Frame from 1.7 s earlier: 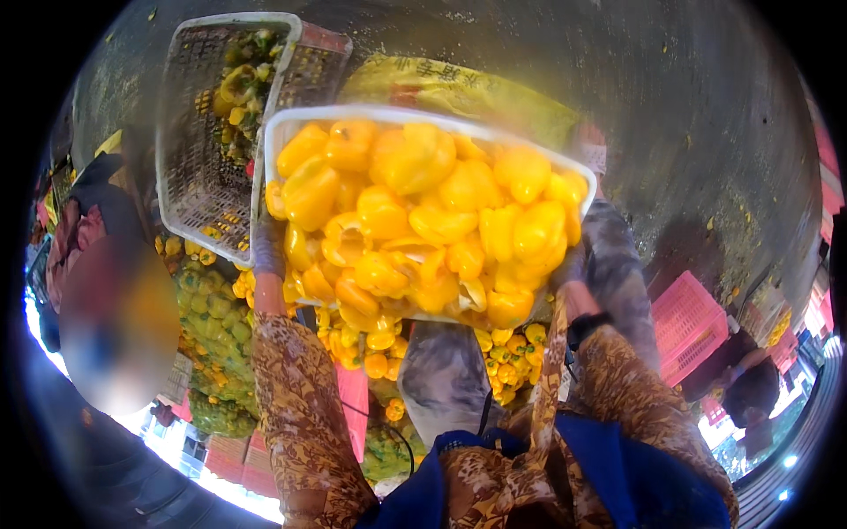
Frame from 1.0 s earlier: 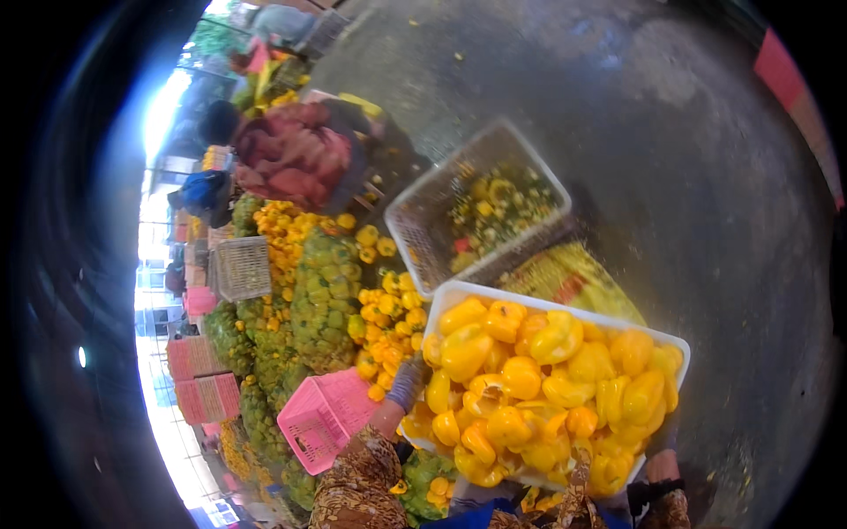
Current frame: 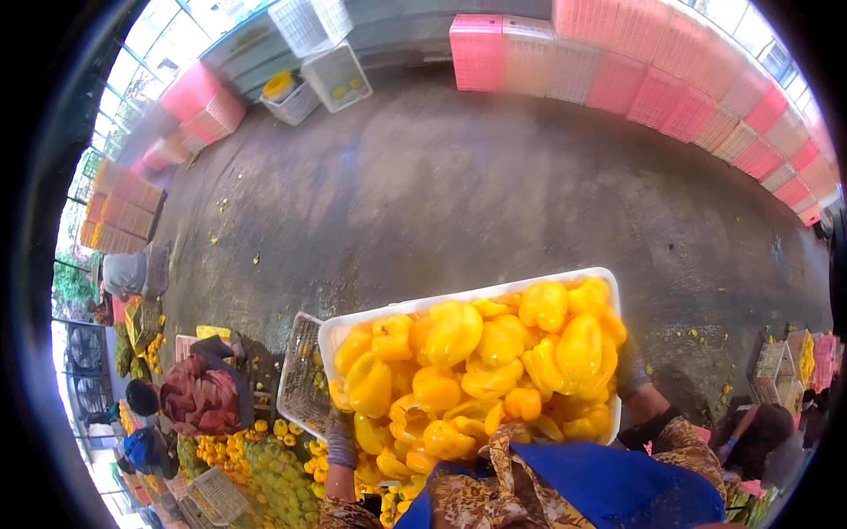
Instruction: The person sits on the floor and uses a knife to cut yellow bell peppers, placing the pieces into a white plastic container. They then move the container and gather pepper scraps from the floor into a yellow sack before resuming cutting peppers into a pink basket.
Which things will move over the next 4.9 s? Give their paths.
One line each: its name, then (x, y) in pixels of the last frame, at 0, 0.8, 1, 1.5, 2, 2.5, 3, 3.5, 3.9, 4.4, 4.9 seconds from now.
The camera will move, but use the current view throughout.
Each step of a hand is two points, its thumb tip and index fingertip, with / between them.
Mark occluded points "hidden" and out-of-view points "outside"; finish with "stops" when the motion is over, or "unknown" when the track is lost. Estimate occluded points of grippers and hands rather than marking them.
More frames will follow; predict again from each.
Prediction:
white crate of cut yellow peppers: (474, 373) (474, 370) (476, 364) (481, 379) (475, 386) (476, 402) (465, 385) (450, 385) (456, 390) (445, 409) outside
left hand: (338, 400)/(350, 393) (343, 362)/(355, 354) (342, 355)/(355, 349) (350, 331)/(367, 323) (352, 333)/(368, 323) (361, 322)/(376, 314) (369, 324)/(378, 319) (371, 334)/(376, 326) (373, 335)/(377, 329) (373, 327)/(377, 324) (339, 432)/(345, 431)
right hand: (626, 323)/(600, 319) (617, 369)/(597, 361) (623, 366)/(601, 357) (624, 392)/(605, 377) (617, 397)/(598, 382) (613, 409)/(599, 392) (608, 409)/(597, 388) (601, 413)/(590, 395) (588, 429)/(579, 414) (597, 430)/(589, 417) (593, 409)/(595, 393)

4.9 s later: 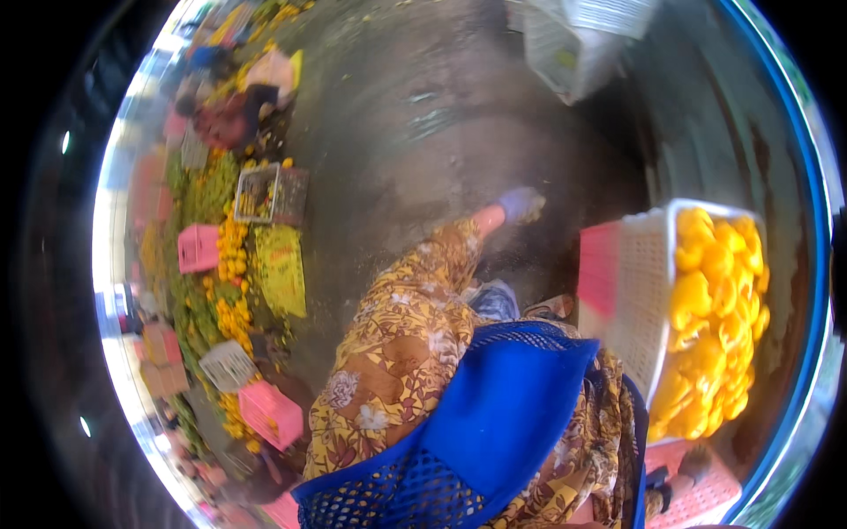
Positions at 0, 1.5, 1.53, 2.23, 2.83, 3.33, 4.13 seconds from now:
left hand: (542, 206)/(539, 212) (374, 379)/(378, 380) (371, 380)/(376, 381) (331, 365)/(339, 366) (323, 382)/(327, 379) (292, 386)/(298, 386) (296, 378)/(305, 383)
right hand: (725, 420)/(725, 413) (350, 221)/(351, 216) (345, 224)/(345, 219) (275, 255)/(277, 253) (274, 251)/(277, 247) (295, 269)/(299, 267) (321, 251)/(328, 251)

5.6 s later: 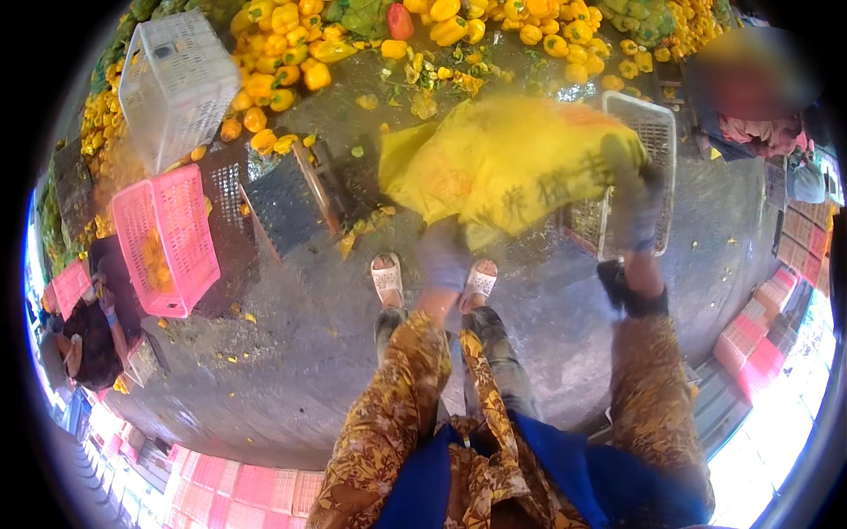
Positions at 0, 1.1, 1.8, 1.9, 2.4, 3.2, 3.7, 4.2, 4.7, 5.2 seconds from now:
yellow printed sack: (510, 165) (424, 274) (306, 413) (301, 405) (308, 332) (329, 309) (334, 295) (331, 250) (343, 252) (343, 252)
large bunch of pepper scraps: (443, 77) (443, 77) (443, 77) (443, 77) (443, 77) (443, 77) (443, 77) (447, 115) (455, 115) (445, 107)
left hand: (464, 231)/(454, 207) (311, 423)/(297, 400) (302, 520)/(295, 515) (298, 497)/(291, 492) (305, 400)/(303, 399) (370, 344)/(367, 343) (374, 307)/(373, 307) (378, 238)/(370, 231) (409, 185)/(387, 199) (382, 140)/(356, 129)
right hand: (619, 149)/(610, 145) (509, 335)/(510, 325) (361, 402)/(376, 389) (395, 330)/(405, 314) (341, 202)/(346, 186) (362, 246)/(359, 238) (426, 164)/(410, 170) (370, 105)/(353, 98) (410, 69)/(395, 56) (448, 61)/(446, 46)

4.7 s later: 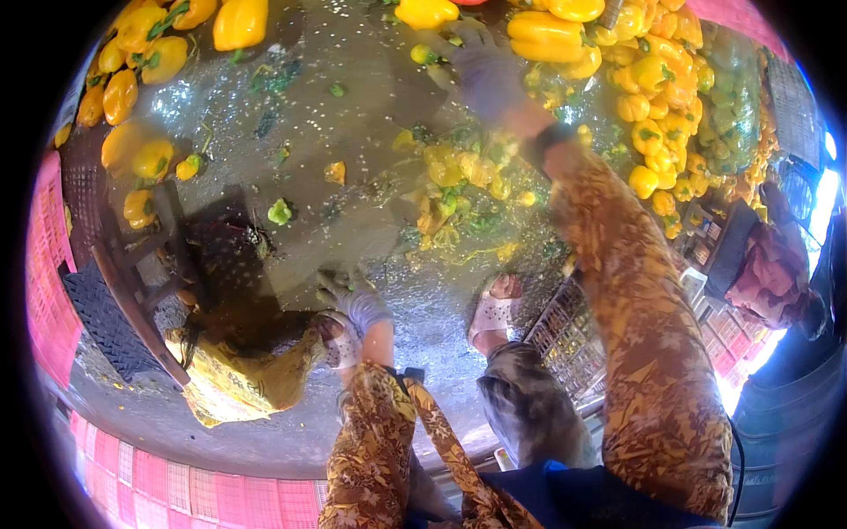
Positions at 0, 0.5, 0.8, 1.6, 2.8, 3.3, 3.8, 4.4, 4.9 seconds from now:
large bunch of pepper scraps: (463, 179) (461, 170) (456, 175) (473, 167) (533, 215) (665, 315) hidden hidden hidden
small bunch of pepper scraps: hidden hidden hidden hidden (507, 156) (507, 156) (468, 169) (459, 205) (442, 223)
left hand: (351, 262)/(312, 270) (330, 197)/(286, 167) (373, 195)/(345, 160) (348, 204)/(315, 212) (529, 167)/(530, 166) (611, 302)/(611, 273) (449, 165)/(460, 131) (451, 186)/(446, 155) (381, 249)/(385, 256)
right hand: (433, 74)/(420, 37) (506, 91)/(512, 61) (510, 143)/(520, 115) (603, 174)/(611, 173) (549, 166)/(541, 159) (686, 322)/(695, 309) (469, 189)/(500, 171) (458, 160)/(460, 127) (544, 198)/(550, 191)

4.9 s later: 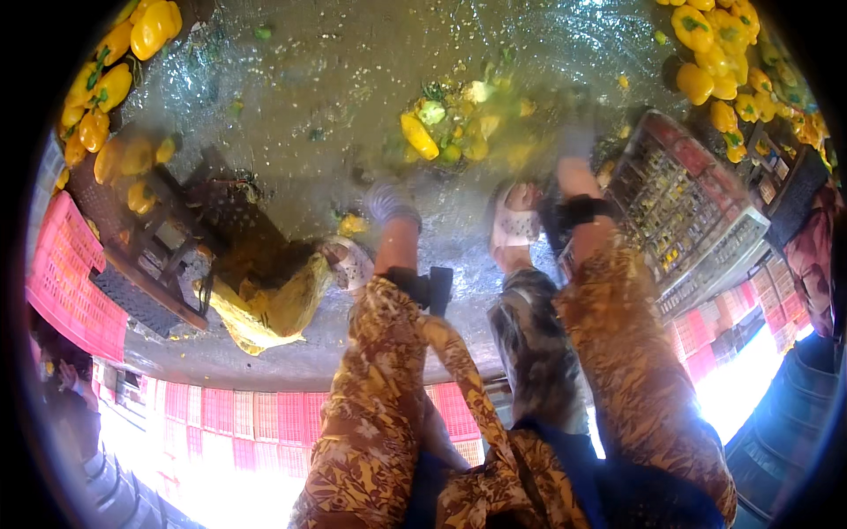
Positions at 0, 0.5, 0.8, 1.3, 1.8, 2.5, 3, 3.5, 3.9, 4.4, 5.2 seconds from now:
yellow printed sack: (269, 311) (269, 311) (269, 311) (269, 311) (269, 311) (271, 304) (253, 350) (265, 391) (271, 463) outside outside
small bunch of pepper scraps: (450, 123) (435, 114) (431, 117) (700, 248) hidden hidden hidden hidden hidden hidden hidden
left hand: (379, 160)/(389, 165) (410, 116)/(390, 123) (407, 116)/(404, 119) (711, 264)/(697, 233) (403, 286)/(402, 256) (283, 315)/(255, 294) (247, 388)/(236, 379) (275, 445)/(265, 446) (287, 507)/(273, 517) (365, 513)/(310, 521) (508, 493)/outside
right hand: (567, 90)/(579, 83) (449, 107)/(473, 97) (444, 114)/(453, 112) (717, 273)/(710, 247) (619, 272)/(626, 251) (568, 170)/(574, 162) (591, 242)/(595, 221) (553, 371)/(555, 329) outside/(324, 523) unknown

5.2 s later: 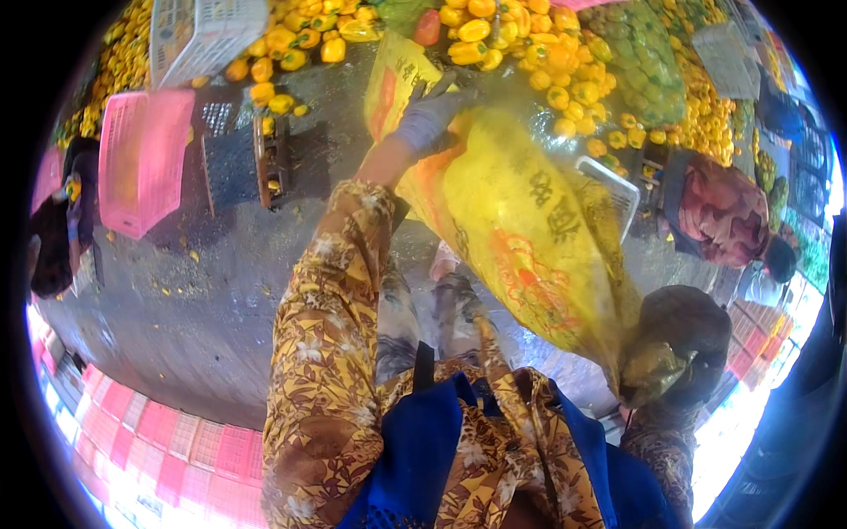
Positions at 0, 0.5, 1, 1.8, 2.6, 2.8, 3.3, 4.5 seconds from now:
yellow printed sack: (516, 225) (514, 224) (507, 225) (364, 187) (361, 214) (319, 188) (400, 57) (439, 173)
left hand: (453, 134)/(478, 96) (352, 271)/(366, 262) (386, 307)/(395, 298) (340, 255)/(344, 238) (351, 351)/(359, 284) (247, 283)/(242, 258) (243, 130)/(247, 116) (364, 175)/(343, 160)
right hand: (663, 397)/(655, 332) (670, 286)/(667, 260) (698, 258)/(697, 240) (499, 189)/(499, 169) (373, 141)/(388, 153) (412, 144)/(419, 136) (550, 85)/(549, 78) (513, 178)/(516, 174)

